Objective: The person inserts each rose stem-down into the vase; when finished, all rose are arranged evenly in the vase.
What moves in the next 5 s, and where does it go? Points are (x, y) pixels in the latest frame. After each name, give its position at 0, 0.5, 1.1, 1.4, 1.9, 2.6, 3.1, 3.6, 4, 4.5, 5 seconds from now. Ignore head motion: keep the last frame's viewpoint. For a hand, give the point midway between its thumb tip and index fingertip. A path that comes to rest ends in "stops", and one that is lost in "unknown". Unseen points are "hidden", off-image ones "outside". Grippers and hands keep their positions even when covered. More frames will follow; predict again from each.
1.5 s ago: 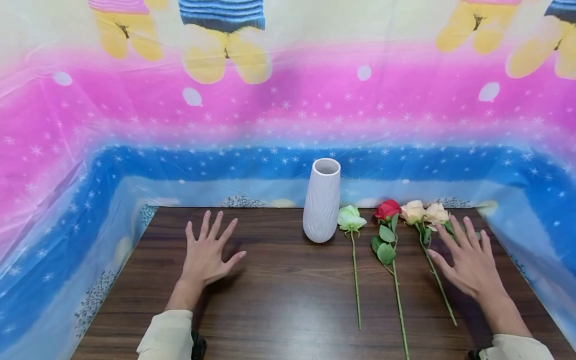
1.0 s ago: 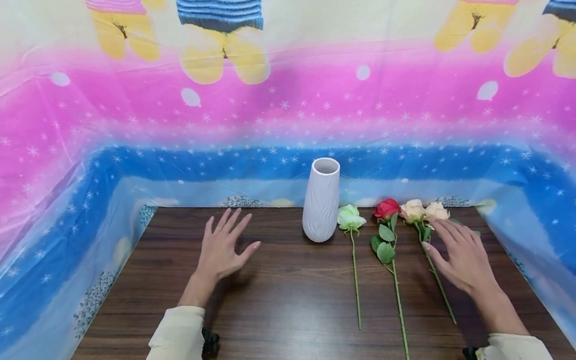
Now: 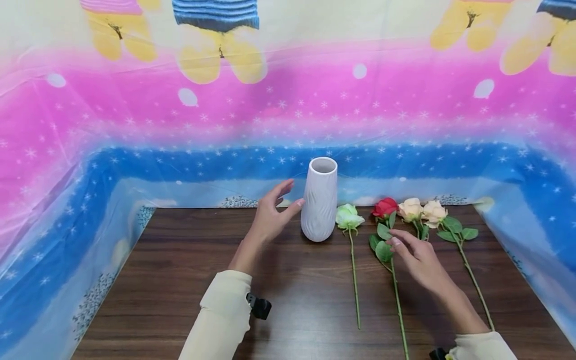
pale green rose: (351, 242) (351, 242) (351, 242) (351, 242) (353, 242) (356, 229) (364, 204) (370, 180) (382, 152) (401, 110) (417, 69)
left hand: (293, 189) (310, 175) (318, 169) stops
right hand: (379, 232) (355, 242) (347, 246) (343, 242) (343, 242) (347, 229) (354, 206) (357, 183) (367, 156) (380, 120) (389, 85)

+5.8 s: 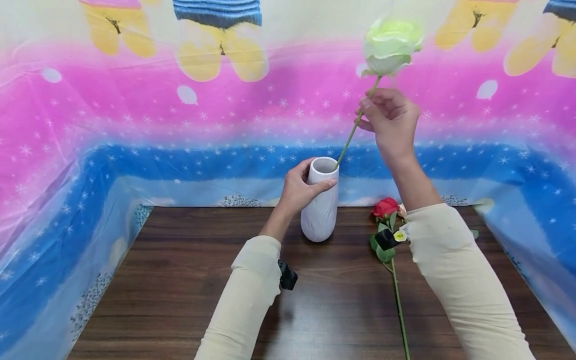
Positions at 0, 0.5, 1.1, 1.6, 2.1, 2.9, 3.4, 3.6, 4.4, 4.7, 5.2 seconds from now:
pale green rose: (373, 87) (347, 116) (342, 124) (334, 141) (333, 156) (329, 159) stops
right hand: (353, 102) (332, 131) (325, 144) (324, 150) (326, 163) (352, 181) (380, 197) (390, 204) (384, 239) stops

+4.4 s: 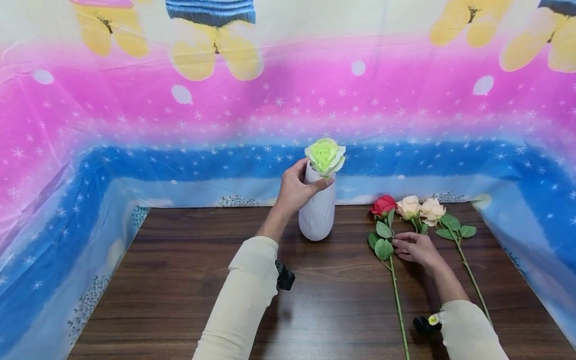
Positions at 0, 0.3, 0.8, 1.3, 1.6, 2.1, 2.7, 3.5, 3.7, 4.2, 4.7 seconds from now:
red rose: (388, 244) (388, 244) (388, 244) (394, 246) (392, 241) (389, 225) (385, 205) (382, 176) (383, 165) (400, 126) (438, 89)
right hand: (382, 237) (381, 238) (381, 241) (384, 238) (384, 237) (378, 224) (379, 206) (375, 174) (375, 162) (387, 127) (412, 97)

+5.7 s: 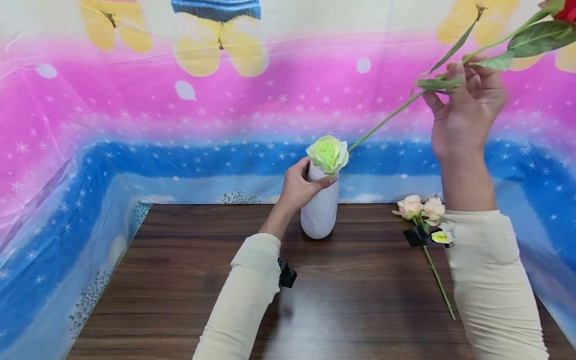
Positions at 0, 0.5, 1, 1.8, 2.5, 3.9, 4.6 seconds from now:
red rose: (466, 61) (440, 67) (422, 77) (396, 88) (377, 101) (354, 109) (356, 122)
right hand: (443, 67) (408, 81) (386, 96) (360, 113) (346, 127) (332, 139) (340, 137)

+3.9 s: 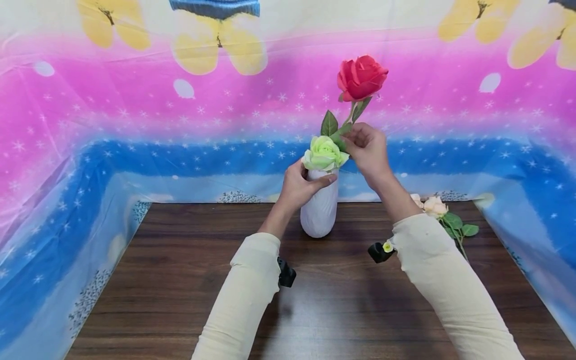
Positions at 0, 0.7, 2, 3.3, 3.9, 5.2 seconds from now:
red rose: (354, 108) (356, 121) (346, 120) stops
peach rose: (416, 200) (416, 200) (416, 200) (416, 200) (416, 200) (422, 232)
right hand: (332, 138) (340, 136) (338, 145) (403, 189) (426, 217) (414, 245)

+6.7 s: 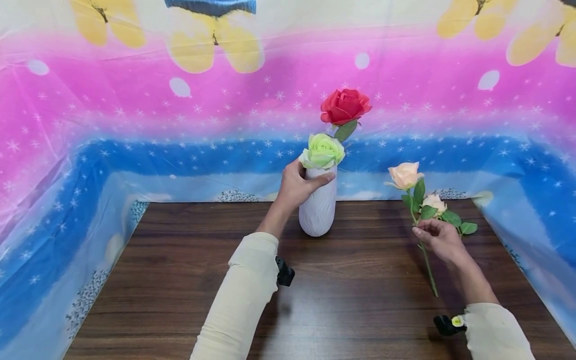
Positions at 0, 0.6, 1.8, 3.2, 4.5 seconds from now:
peach rose: (414, 212) (419, 192) (421, 166) (449, 99) (374, 113)
right hand: (403, 226) (399, 209) (386, 180) (396, 105) (338, 130)

